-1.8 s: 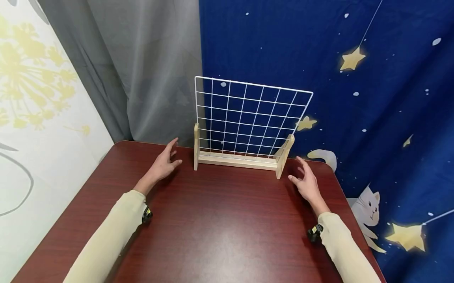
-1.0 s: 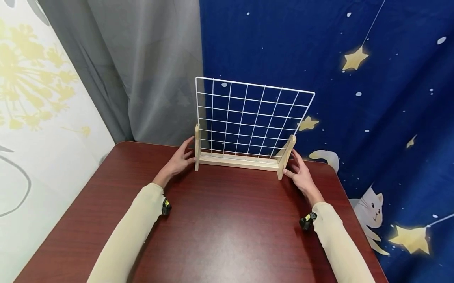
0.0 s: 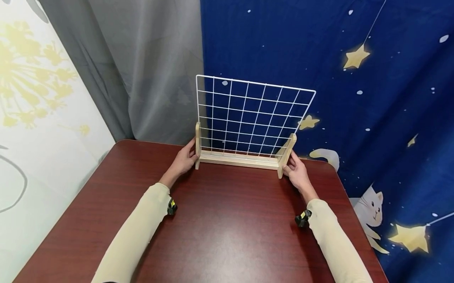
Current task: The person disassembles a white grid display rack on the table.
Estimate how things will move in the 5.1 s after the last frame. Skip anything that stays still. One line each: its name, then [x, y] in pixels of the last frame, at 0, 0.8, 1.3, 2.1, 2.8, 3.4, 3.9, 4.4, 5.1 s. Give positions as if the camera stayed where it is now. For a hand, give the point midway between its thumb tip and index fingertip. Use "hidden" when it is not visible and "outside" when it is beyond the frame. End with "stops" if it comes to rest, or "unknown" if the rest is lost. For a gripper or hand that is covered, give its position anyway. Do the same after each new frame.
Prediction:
white wire grid panel: [250, 122] [248, 125] [247, 129] [246, 136] [246, 141] stops
wooden rack base: [239, 160] [238, 164] [237, 167] [237, 174] [238, 179] stops
left hand: [193, 145] [190, 152] [189, 160] [187, 174] [187, 188] [189, 195] stops
right hand: [283, 157] [283, 158] [282, 158] [280, 159] [277, 158] [275, 158] [275, 159] [276, 157] [274, 152]

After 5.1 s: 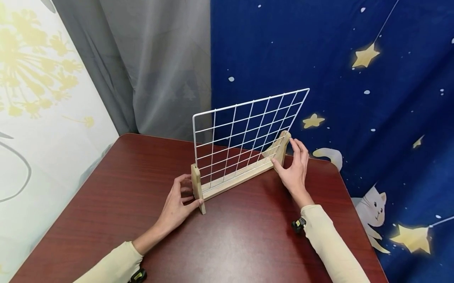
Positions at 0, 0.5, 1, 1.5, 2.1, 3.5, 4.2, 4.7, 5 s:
white wire grid panel: [250, 140] [250, 140] [250, 140] [250, 140] [250, 140] [250, 140] [253, 124] [258, 107] [263, 92]
right hand: [278, 149] [263, 149] [244, 152] [237, 151] [234, 149] [234, 147] [238, 132] [246, 118] [251, 107]

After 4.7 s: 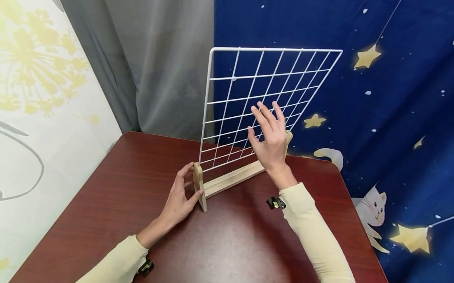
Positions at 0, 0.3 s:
white wire grid panel: [260, 105] [265, 91]
right hand: [248, 116] [253, 106]

